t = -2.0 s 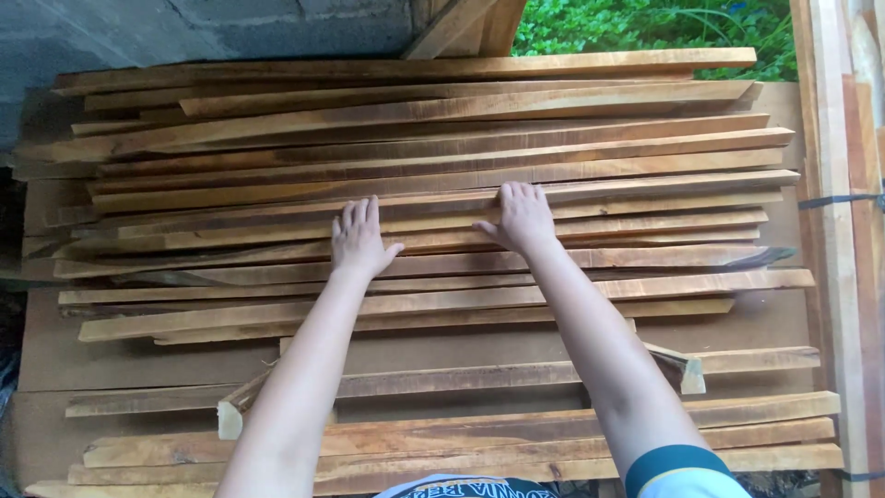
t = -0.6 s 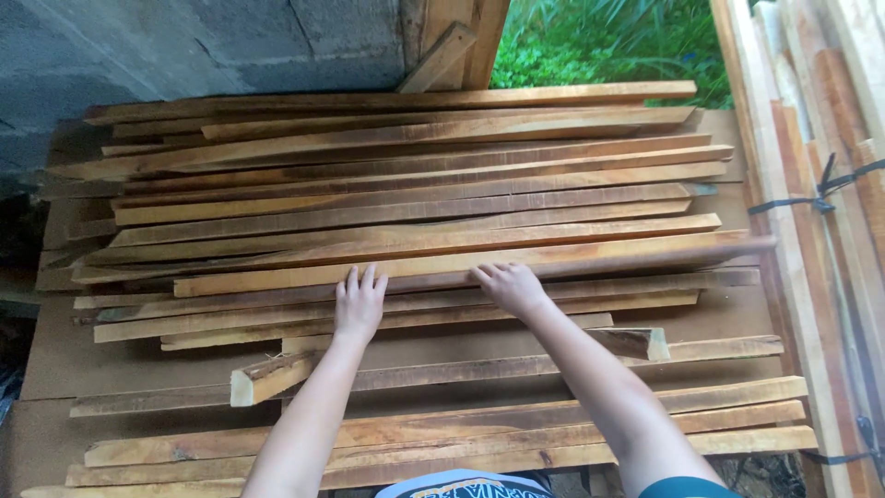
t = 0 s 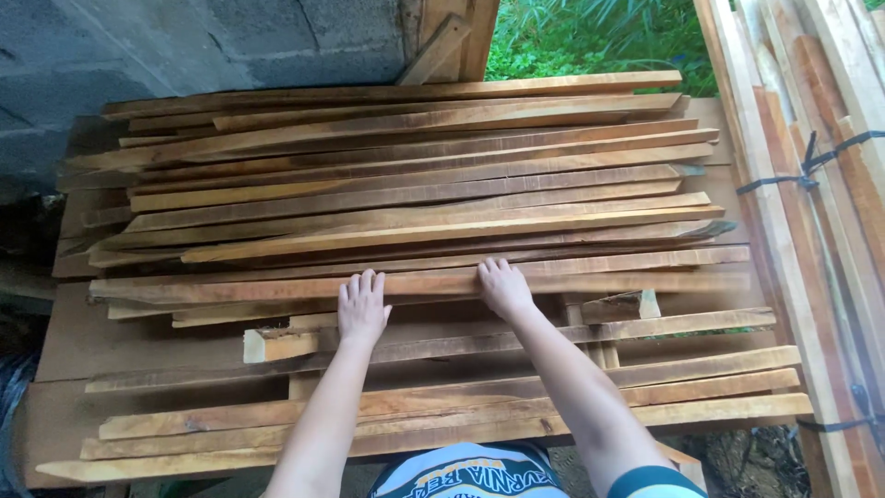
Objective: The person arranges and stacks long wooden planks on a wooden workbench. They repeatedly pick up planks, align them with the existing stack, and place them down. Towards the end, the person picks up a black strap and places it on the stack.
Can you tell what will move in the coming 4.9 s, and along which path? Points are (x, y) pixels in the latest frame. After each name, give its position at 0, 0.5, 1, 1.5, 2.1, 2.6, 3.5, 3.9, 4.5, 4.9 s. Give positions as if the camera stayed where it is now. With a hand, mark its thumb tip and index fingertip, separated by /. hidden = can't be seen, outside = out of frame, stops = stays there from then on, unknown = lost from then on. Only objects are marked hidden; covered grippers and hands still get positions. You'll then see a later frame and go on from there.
reddish wooden plank with pointed end: (422, 285) (403, 284) (456, 382) (454, 445) (450, 467) (446, 461) (459, 452) (452, 459) (445, 460) (456, 460)
left hand: (387, 310)/(380, 276) (383, 291)/(382, 269) (379, 400)/(376, 369) (411, 455)/(405, 425) (407, 466)/(408, 446) (406, 464)/(404, 440) (406, 465)/(404, 438) (406, 467)/(405, 440) (423, 467)/(418, 436) (442, 460)/(441, 437)
right hand: (486, 290)/(485, 272) (493, 285)/(493, 276) (512, 380)/(527, 355) (508, 447)/(513, 416) (499, 468)/(515, 442) (493, 460)/(496, 431) (490, 454)/(501, 430) (474, 463)/(483, 436) (464, 466)/(478, 434) (453, 421)/(475, 397)

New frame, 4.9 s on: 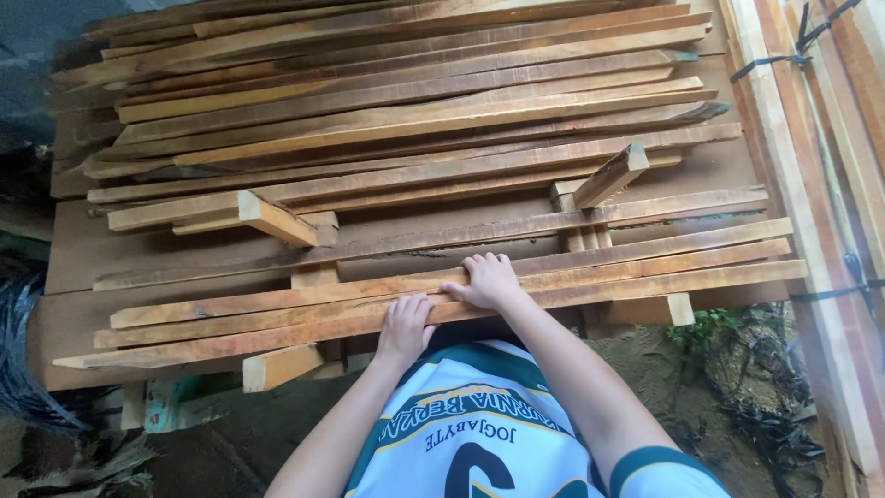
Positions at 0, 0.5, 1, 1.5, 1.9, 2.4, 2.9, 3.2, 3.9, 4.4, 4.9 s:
yellow wooden plank: (442, 126) (442, 126) (442, 126) (442, 126) (447, 123) (425, 98) stops
long pale wooden plank: (401, 167) (401, 167) (401, 167) (401, 167) (401, 167) (401, 167) (384, 168) (382, 162) (385, 166) (389, 187) (393, 170)
long light-brown wooden plank with saw marks: (422, 173) (422, 173) (422, 173) (422, 173) (422, 173) (423, 164) (426, 198) stops
left hand: (434, 328)/(432, 306) (436, 328)/(431, 304) (445, 327)/(432, 302) (442, 240)/(442, 246) (389, 145)/(385, 125) (410, 173)/(390, 153) (384, 180)/(379, 167) (389, 185)/(375, 157) (383, 184)/(376, 166) (380, 205)/(379, 180) (400, 186)/(395, 153)
right hand: (442, 285)/(464, 270) (432, 283)/(464, 281) (433, 283)/(471, 273) (446, 237)/(463, 253) (480, 128)/(481, 105) (440, 159)/(457, 121) (464, 171)/(471, 157) (462, 164)/(466, 138) (456, 164)/(468, 144) (457, 190)/(465, 166) (458, 180)/(466, 145)

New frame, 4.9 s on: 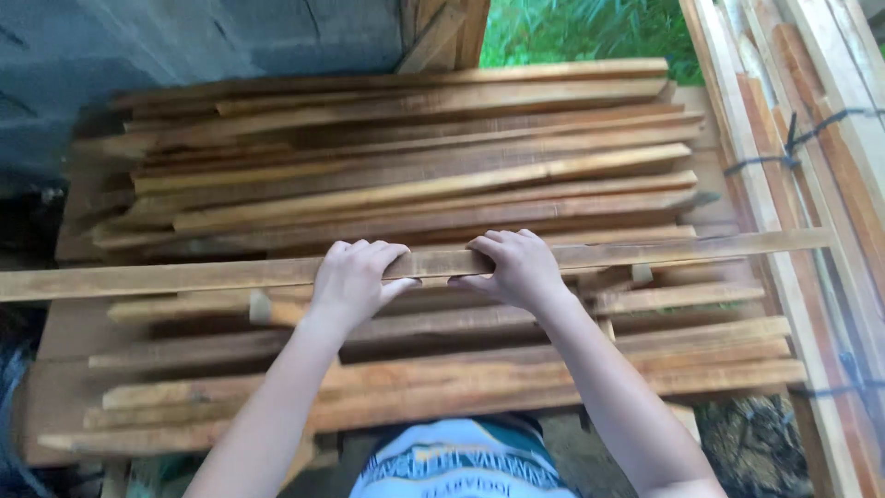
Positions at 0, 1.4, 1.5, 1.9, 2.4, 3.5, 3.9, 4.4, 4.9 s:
reddish wooden plank with pointed end: (436, 408) (436, 408) (436, 408) (436, 408) (436, 408) (453, 394) (455, 387) (454, 386) (442, 399)
long pale wooden plank: (401, 264) (420, 378) (420, 375) (425, 375) (415, 381) (433, 377) (442, 370) (434, 370) (422, 381)
orange wooden plank with dark knot: (449, 367) (449, 367) (449, 367) (449, 367) (444, 358) (460, 360) (462, 353) (462, 349) (450, 359)
left hand: (408, 284)/(404, 252) (433, 400)/(416, 370) (431, 400)/(415, 368) (437, 418)/(417, 363) (431, 409)/(425, 361) (435, 410)/(428, 363) (433, 404)/(429, 357) (436, 398)/(426, 352) (429, 332)/(413, 304)
right hand: (463, 280)/(472, 249) (460, 386)/(470, 370) (458, 386)/(463, 363) (457, 376)/(460, 361) (444, 367)/(463, 346) (425, 366)/(464, 355) (422, 361)/(462, 352) (427, 350)/(459, 348) (443, 324)/(448, 325)

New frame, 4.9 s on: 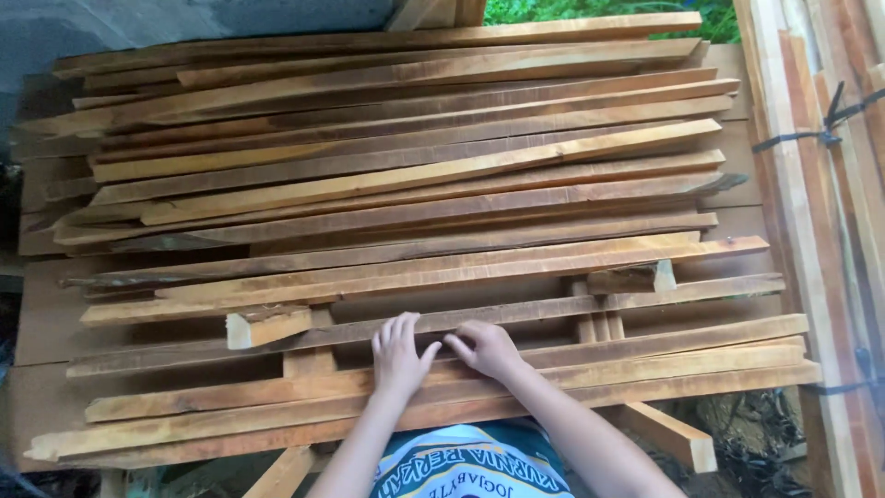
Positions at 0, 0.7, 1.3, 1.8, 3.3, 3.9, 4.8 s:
gray-brown wooden plank: (436, 321) (437, 340) (438, 340) (441, 337) (433, 364) (437, 363) (445, 371)
left hand: (437, 346)/(420, 316) (439, 365)/(424, 344) (441, 378)/(415, 341) (436, 364)/(398, 343) (461, 346)/(424, 363) (462, 345)/(423, 369) (449, 446)/(431, 359)
right hand: (451, 341)/(456, 341) (460, 358)/(480, 342) (458, 358)/(478, 341) (454, 361)/(475, 340) (463, 389)/(468, 367) (458, 386)/(457, 364) (444, 357)/(463, 367)

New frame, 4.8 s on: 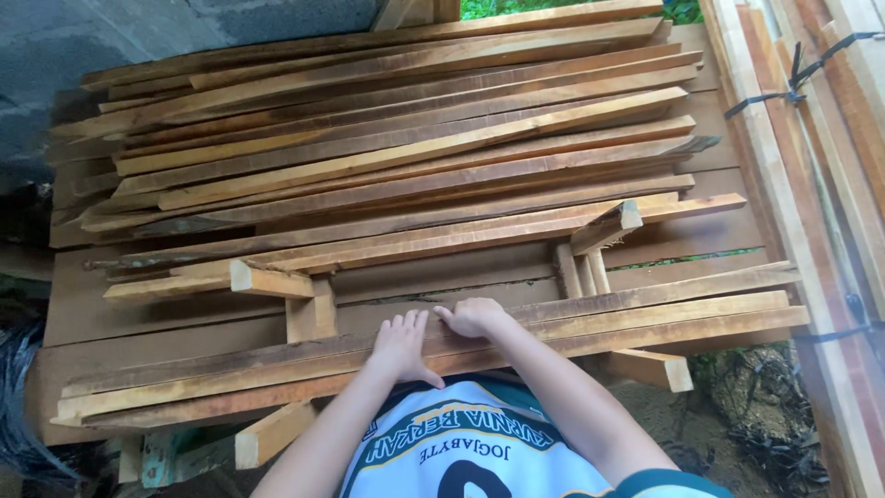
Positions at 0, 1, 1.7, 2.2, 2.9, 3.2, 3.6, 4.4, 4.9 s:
reddish wooden plank with pointed end: (449, 364) (442, 362) (447, 359) (457, 348) (455, 346) (454, 345) (440, 358) (363, 366) (365, 362)
long pale wooden plank: (436, 350) (421, 351) (427, 348) (447, 336) (448, 332) (446, 331) (427, 344) (345, 353) (345, 350)
gray-brown wooden plank: (440, 333) (429, 330) (434, 329) (447, 320) (447, 313) (444, 311) (430, 325) (352, 332) (353, 327)
left hand: (440, 389)/(423, 312) (437, 378)/(426, 315) (438, 377)/(427, 314) (521, 317)/(501, 285) (548, 341)/(540, 283) (547, 332)/(542, 280) (448, 365)/(449, 367) (309, 354)/(344, 360) (315, 354)/(345, 362)
right hand: (434, 308)/(455, 324) (470, 374)/(479, 309) (498, 370)/(481, 303) (561, 348)/(553, 354) (609, 292)/(568, 318) (548, 334)/(538, 350) (486, 341)/(491, 312) (316, 342)/(358, 333) (304, 342)/(351, 330)

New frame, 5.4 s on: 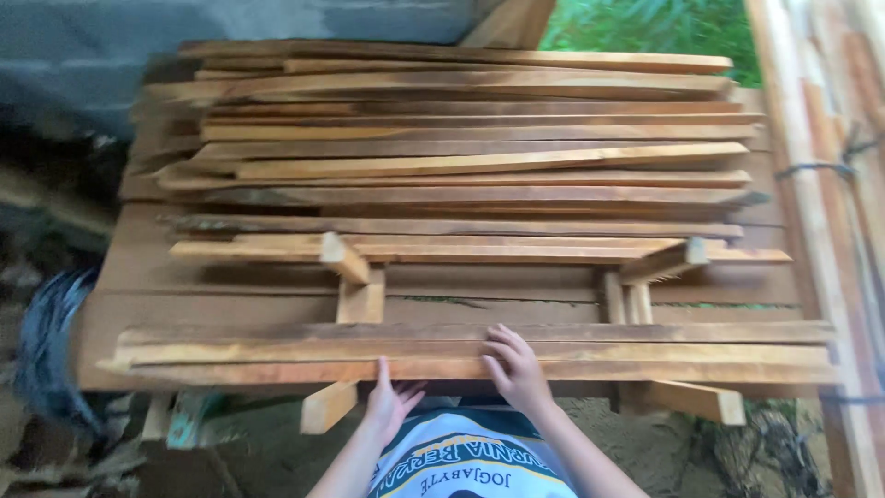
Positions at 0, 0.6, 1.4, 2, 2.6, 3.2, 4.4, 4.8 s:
reddish wooden plank with pointed end: (463, 371) (493, 376) (492, 326) (504, 333) (491, 327) (490, 321) (541, 324) (544, 338)
long pale wooden plank: (456, 351) (484, 358) (485, 308) (492, 317) (482, 310) (481, 304) (538, 305) (537, 319)
gray-brown wooden plank: (463, 332) (489, 342) (490, 292) (493, 300) (486, 293) (485, 288) (543, 289) (544, 299)
left hand: (377, 358)/(401, 366) (373, 364)/(397, 362) (402, 292)/(416, 311) (491, 350)/(467, 297) (472, 349)/(463, 292) (470, 343)/(461, 286) (608, 320)/(562, 289) (603, 326)/(548, 298)
right hand: (486, 360)/(482, 347) (602, 372)/(589, 394) (592, 305)/(577, 324) (540, 354)/(565, 308) (545, 352)/(563, 299) (544, 344)/(560, 291) (798, 334)/(799, 321) (769, 322)/(767, 306)

